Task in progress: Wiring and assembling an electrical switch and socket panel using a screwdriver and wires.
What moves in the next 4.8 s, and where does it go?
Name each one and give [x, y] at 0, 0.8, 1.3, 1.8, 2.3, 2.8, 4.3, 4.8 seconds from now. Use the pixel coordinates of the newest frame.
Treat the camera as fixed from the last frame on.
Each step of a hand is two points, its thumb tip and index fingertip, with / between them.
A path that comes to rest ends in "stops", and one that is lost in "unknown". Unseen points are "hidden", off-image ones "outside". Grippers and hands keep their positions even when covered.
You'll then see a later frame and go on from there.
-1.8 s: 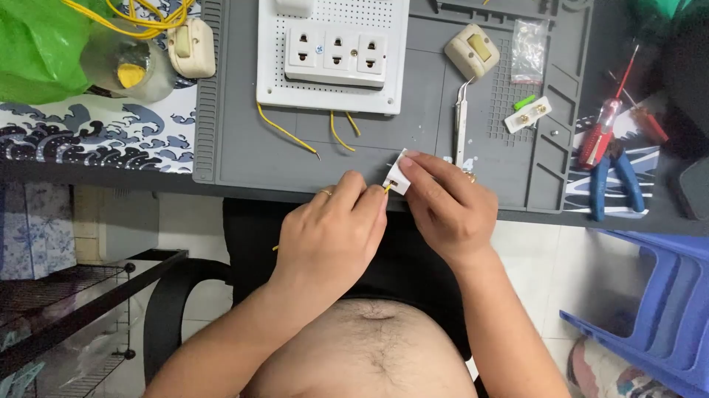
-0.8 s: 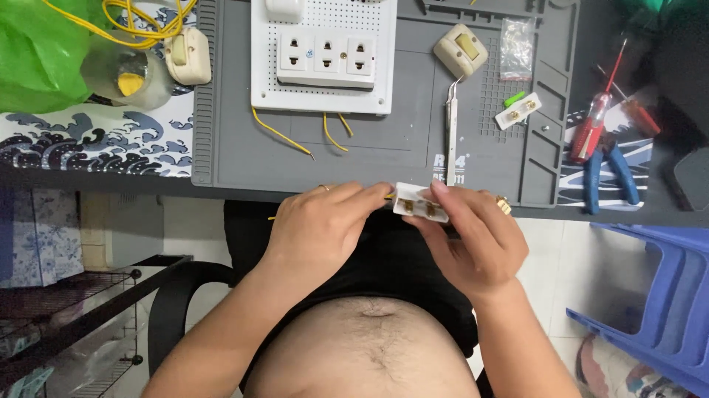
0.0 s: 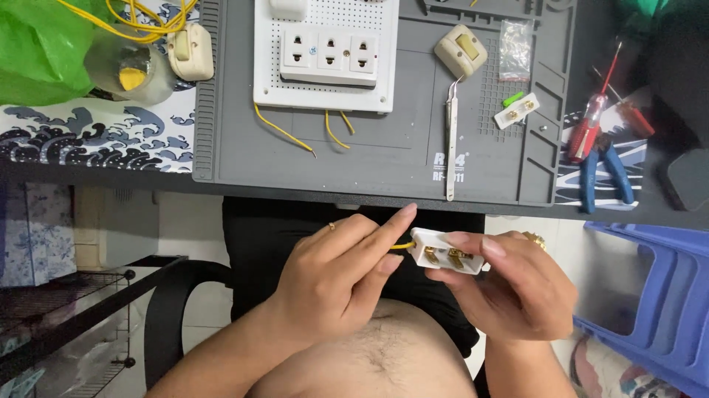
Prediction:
white fuse holder base with brass terminals: [446, 252] [444, 258] [466, 265] [468, 281] [450, 276] [445, 285] [403, 182] [394, 171]
short yellow wire: [399, 247] [410, 264] [304, 278] [305, 282] [409, 266] [406, 274] [273, 164] [316, 171]
left hand: [392, 258]/[408, 209] [398, 272]/[400, 266] [421, 332]/[442, 312] [424, 341]/[454, 320] [402, 270]/[407, 257] [400, 277]/[396, 269] [367, 174]/[369, 173] [367, 174]/[367, 138]
right hand: [437, 268]/[492, 246] [447, 273]/[497, 252] [444, 275]/[489, 267] [455, 313]/[484, 272] [450, 286]/[470, 264] [443, 294]/[461, 275] [403, 188]/[414, 170] [392, 179]/[396, 162]

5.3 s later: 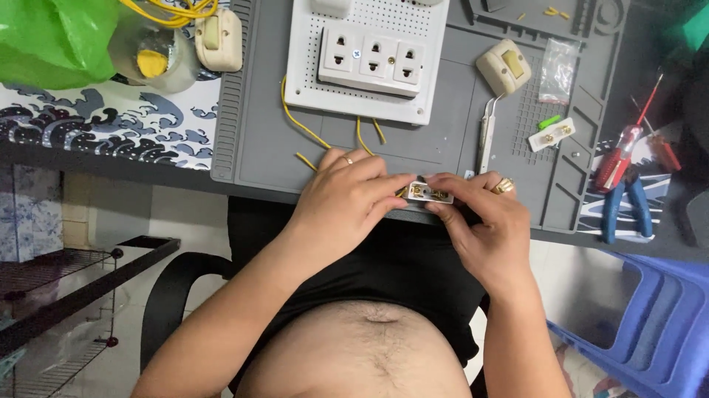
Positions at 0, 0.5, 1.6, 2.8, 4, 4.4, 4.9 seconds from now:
red tester screwdriver with clear collar: [626, 142] [626, 142] [474, 210] [450, 201] [455, 207] [430, 208] [434, 206]
right hand: [427, 199]/[432, 180] [511, 186]/[521, 163] [487, 204]/[500, 197] [439, 204]/[513, 202] [453, 206]/[513, 216] [491, 218]/[479, 218] [464, 200]/[482, 204]

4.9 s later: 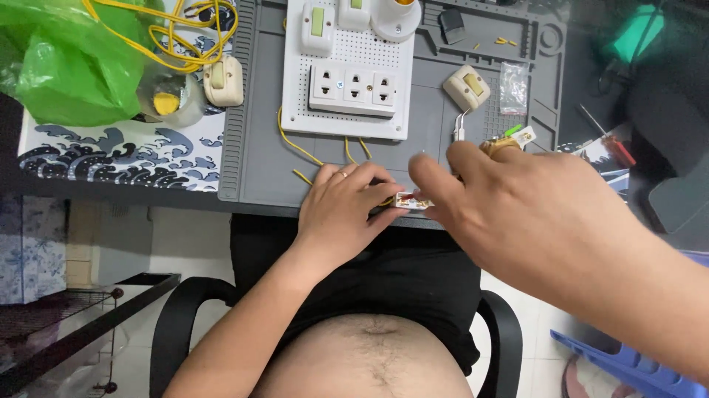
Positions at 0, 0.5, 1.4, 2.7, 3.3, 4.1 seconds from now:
white fuse holder base with brass terminals: [413, 201] [410, 202] [407, 202] [426, 196] [434, 196] [421, 188]
short yellow wire: [346, 199] [344, 198] [344, 200] [370, 203] stops
red tester screwdriver with clear collar: [419, 198] [418, 200] [417, 209] [465, 215] [477, 206] [509, 225]
left hand: [401, 207]/[398, 195] [404, 207]/[395, 200] [401, 210]/[399, 196] [409, 210]/[407, 182] [396, 202]/[396, 201] [405, 203]/[412, 177]
right hand: [445, 193]/[459, 194] [465, 198]/[476, 216] [418, 215]/[463, 218] [432, 203]/[435, 185] [437, 198]/[443, 181] [478, 214]/[473, 209]

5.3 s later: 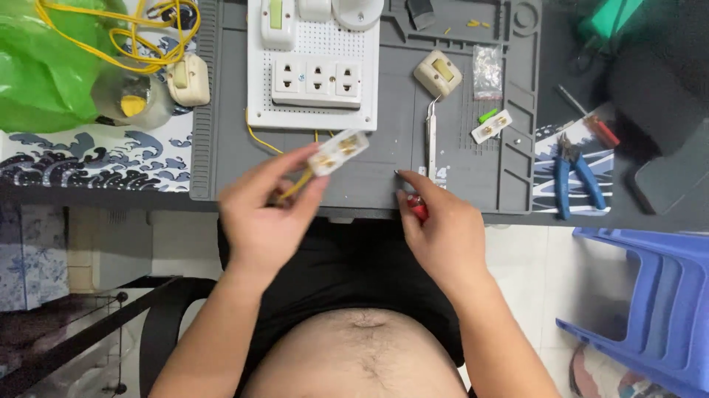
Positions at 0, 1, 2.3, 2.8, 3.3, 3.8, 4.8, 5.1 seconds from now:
white fuse holder base with brass terminals: [338, 153] [205, 209] [332, 263] [357, 206] stops
short yellow wire: [290, 191] hidden hidden [253, 229] [255, 230] [254, 236] [251, 248] [252, 248]
red tester screwdriver with clear collar: [417, 206] [359, 222] [455, 266] [460, 246] [424, 229] [415, 225] [391, 215] [382, 210]
small metal screw: [397, 172] [393, 143] stops
left hand: [326, 177]/[313, 148] [215, 233]/[194, 215] [329, 267]/[329, 244] [354, 215]/[359, 192] stops
right hand: [405, 196]/[403, 177] [331, 218]/[329, 215] [437, 284]/[417, 256] [478, 262]/[499, 236] [428, 235]/[442, 220] [390, 222]/[454, 246] [426, 233]/[357, 210] [381, 238]/[392, 185]

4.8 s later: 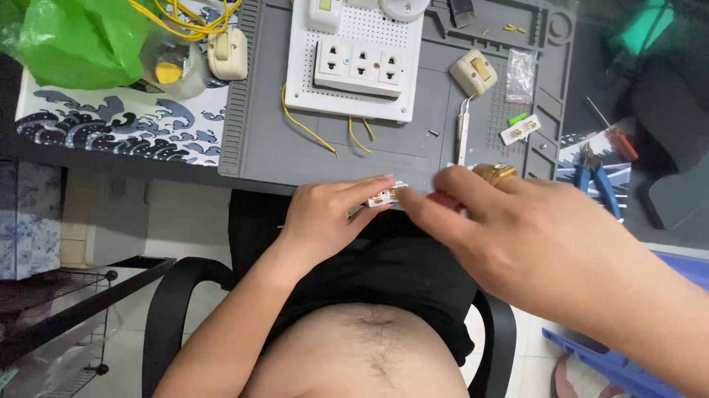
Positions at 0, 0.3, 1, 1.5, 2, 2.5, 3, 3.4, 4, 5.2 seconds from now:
white fuse holder base with brass terminals: [385, 196] [387, 195] [387, 196] [386, 195] [385, 194] [387, 193] [389, 193] [389, 193] [371, 193] [359, 196]
short yellow wire: [280, 227] [280, 228] [279, 228] hidden hidden hidden hidden hidden hidden [318, 231]
red tester screwdriver with clear collar: [443, 200] [433, 195] [432, 198] [449, 199] [453, 206] [449, 207] [463, 204] [461, 207] [543, 194] [468, 250]
left hand: [384, 204]/[394, 180] [383, 203]/[392, 180] [384, 204]/[392, 181] [385, 203]/[391, 181] [384, 204]/[391, 180] [387, 201]/[393, 178] [389, 201]/[395, 178] [388, 201]/[393, 179] [363, 199]/[372, 187] [350, 195]/[357, 195]
right hand: [476, 222]/[410, 193] [430, 223]/[445, 171] [437, 221]/[444, 181] [443, 216]/[442, 185] [457, 216]/[437, 202] [501, 224]/[431, 206] [446, 219]/[444, 198] [497, 205]/[457, 203] [553, 211]/[571, 180] [471, 276]/[488, 245]

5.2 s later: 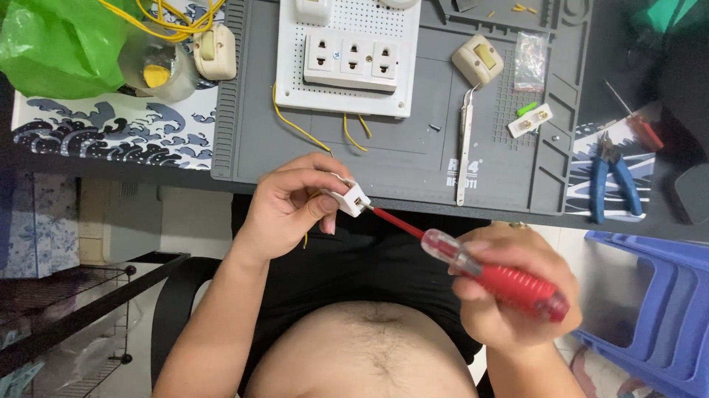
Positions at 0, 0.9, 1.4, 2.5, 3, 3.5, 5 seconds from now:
white fuse holder base with brass terminals: [348, 197] [339, 197] [328, 194] [289, 235] [349, 276] [373, 287] [397, 304]
short yellow wire: [306, 234] [303, 235] [297, 231] hidden [297, 270] [310, 284] hidden
short yellow wire: [294, 126] [294, 126] [294, 126] [412, 251] [417, 323] [458, 369] [466, 396]
red tester screwdriver with clear collar: [460, 256] [446, 271] [467, 272] [469, 215] [476, 364] [472, 350] [480, 323]
left hand: [339, 196]/[346, 196] [329, 196]/[336, 192] [318, 196]/[320, 190] [276, 238]/[282, 230] [340, 276]/[344, 273] [361, 289]/[371, 284] [384, 303]/[402, 300]
right hand: [462, 285]/[482, 251] [442, 301]/[460, 268] [473, 311]/[488, 269] [405, 202]/[405, 189] [417, 314]/[420, 304] [423, 308]/[419, 307] [424, 296]/[427, 299]

